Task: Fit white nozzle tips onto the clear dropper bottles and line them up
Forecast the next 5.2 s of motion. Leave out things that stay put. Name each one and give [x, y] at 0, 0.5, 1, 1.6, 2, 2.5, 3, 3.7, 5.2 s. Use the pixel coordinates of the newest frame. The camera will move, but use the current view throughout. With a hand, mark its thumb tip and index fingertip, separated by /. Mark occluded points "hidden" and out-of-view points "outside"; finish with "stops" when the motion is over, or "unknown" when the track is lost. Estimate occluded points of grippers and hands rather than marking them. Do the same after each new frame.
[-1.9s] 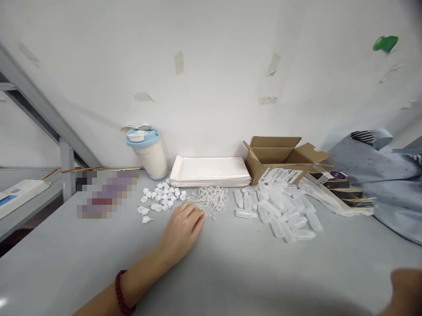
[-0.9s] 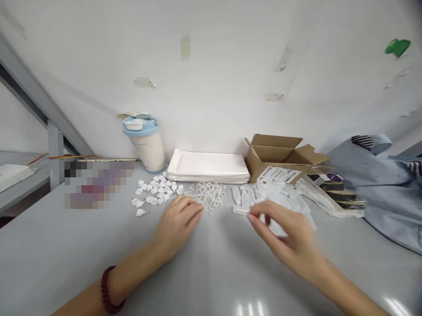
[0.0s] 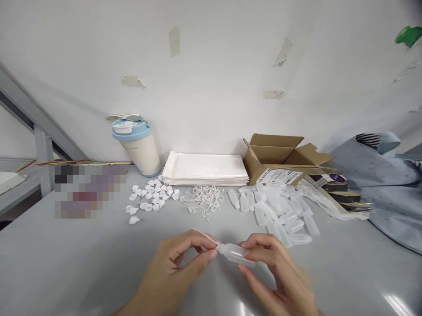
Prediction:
clear dropper bottle: [237, 255] [230, 272] [228, 275] [230, 266] [229, 269] [231, 271] [229, 286] [222, 286] [221, 308]
thin white cap tether: [208, 237] [212, 247] [210, 251] [221, 232] [222, 234] [227, 232] [224, 237] [214, 244] [217, 251]
left hand: [211, 251]/[215, 255] [221, 269]/[229, 267] [217, 265]/[224, 274] [216, 271]/[230, 266] [213, 274]/[230, 268] [218, 278]/[230, 278] [225, 288]/[234, 266] [145, 222]/[131, 193] [212, 303]/[230, 288]
right hand: [247, 264]/[243, 260] [227, 284]/[227, 253] [225, 288]/[216, 258] [229, 277]/[220, 255] [229, 280]/[220, 260] [230, 276]/[227, 266] [230, 281]/[228, 275] [217, 282]/[216, 277] [222, 301]/[218, 288]

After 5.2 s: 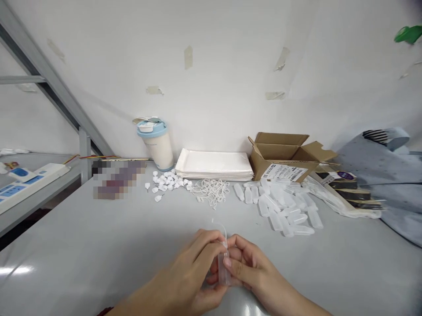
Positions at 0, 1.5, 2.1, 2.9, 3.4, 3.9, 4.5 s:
clear dropper bottle: [224, 268] [129, 224] [133, 222] [138, 220] stops
clear dropper bottle: [239, 191] [239, 191] [239, 191] [239, 191] [239, 191] [240, 200] [241, 244]
thin white cap tether: [221, 225] hidden hidden [150, 202] stops
thin white cap tether: hidden hidden hidden hidden [199, 193] [202, 194] [232, 221]
left hand: [217, 267]/[232, 254] [133, 232]/[147, 213] [163, 199]/[167, 193] [194, 200]/[201, 204] [193, 192]/[196, 195] [198, 197]/[200, 199] [221, 236]/[232, 244]
right hand: [224, 259]/[222, 256] [222, 249]/[220, 251] [224, 244]/[222, 244] [242, 214]/[235, 203] [237, 212]/[233, 197] [250, 208]/[238, 206] [234, 244]/[232, 249]

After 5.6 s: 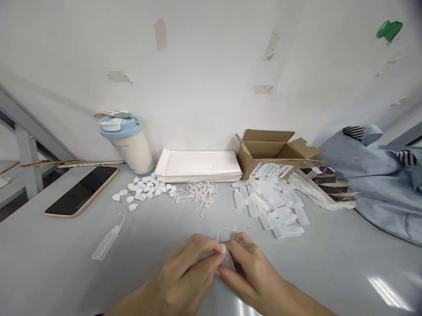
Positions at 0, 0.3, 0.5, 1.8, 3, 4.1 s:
clear dropper bottle: [226, 259] [228, 255] [229, 255] [220, 261] [229, 272] [227, 268]
thin white cap tether: [224, 230] [217, 225] [224, 224] [224, 222] [236, 225] [223, 225]
left hand: [207, 261]/[227, 260] [208, 265]/[229, 264] [208, 268]/[228, 267] [213, 259]/[224, 241] [224, 279]/[233, 256] [217, 271]/[230, 255]
right hand: [215, 263]/[221, 271] [218, 266]/[215, 256] [220, 268]/[216, 237] [217, 263]/[217, 251] [235, 261]/[221, 251] [219, 265]/[221, 252]

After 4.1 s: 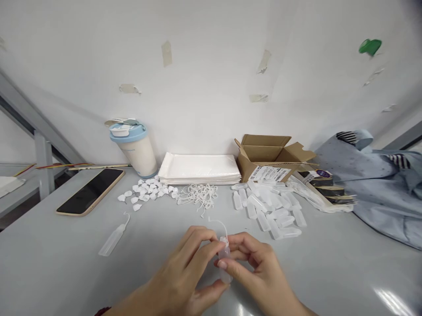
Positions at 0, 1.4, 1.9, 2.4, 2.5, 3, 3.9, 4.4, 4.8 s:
clear dropper bottle: [224, 262] [117, 241] [117, 241] [116, 238] [119, 241] stops
clear dropper bottle: [237, 200] [237, 200] [237, 200] [237, 200] [237, 200] [237, 200] [234, 213] [227, 228] [220, 253]
thin white cap tether: [221, 223] hidden hidden hidden hidden [135, 216] stops
thin white cap tether: hidden hidden hidden hidden hidden hidden [196, 215] [195, 211] [208, 229]
left hand: [215, 266]/[227, 250] [101, 257]/[131, 232] [103, 255]/[130, 231] [106, 252]/[132, 225] [122, 244]/[143, 222] [194, 221]/[204, 212] [192, 213]/[195, 216] [189, 213]/[189, 213] [201, 236]/[207, 241]

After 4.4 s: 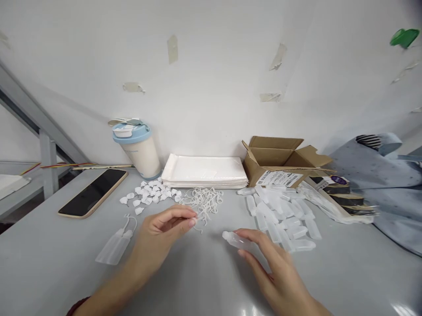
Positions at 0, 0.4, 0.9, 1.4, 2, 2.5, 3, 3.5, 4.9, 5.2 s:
clear dropper bottle: [234, 240] [226, 268] [230, 270] [230, 271] [231, 266] [231, 268] [231, 267] [228, 263] stops
thin white cap tether: [200, 219] [214, 242] [213, 237] [217, 239] [222, 229] [221, 230] [223, 229] [221, 227] [223, 232] [222, 231]
left hand: [193, 222]/[193, 221] [206, 249]/[213, 256] [207, 264]/[225, 264] [205, 271]/[229, 270] [201, 273]/[224, 269] [198, 271]/[222, 270] [204, 273]/[227, 267] [204, 272]/[228, 250] [206, 269]/[226, 260] [207, 272]/[223, 256]
right hand: [246, 252]/[236, 238] [234, 279]/[225, 257] [231, 285]/[222, 255] [232, 285]/[226, 247] [233, 285]/[227, 248] [232, 287]/[226, 251] [232, 285]/[227, 247] [229, 277]/[222, 251] [232, 282]/[225, 246] [231, 280]/[223, 250]

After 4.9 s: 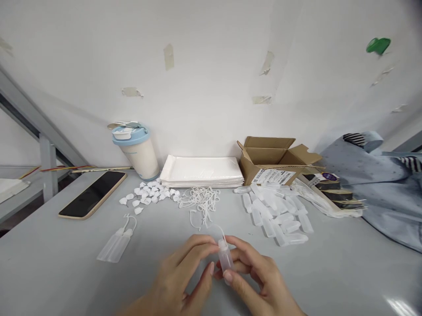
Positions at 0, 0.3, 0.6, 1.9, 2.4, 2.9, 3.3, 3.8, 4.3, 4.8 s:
clear dropper bottle: [225, 257] [224, 256] [225, 256] [125, 248] [126, 246] stops
clear dropper bottle: [256, 216] [256, 216] [256, 216] [256, 216] [256, 216] [256, 216] [256, 216] [256, 217] [255, 217] [248, 224]
thin white cap tether: [220, 227] [219, 227] [219, 226] [141, 222] stops
left hand: [203, 260]/[221, 251] [204, 263]/[219, 247] [225, 281]/[226, 250] [115, 263]/[136, 237] [114, 264]/[136, 233] [135, 222]/[151, 216] [180, 226]/[197, 220] [178, 226]/[194, 224] [181, 219]/[190, 217] [190, 227]/[190, 232]

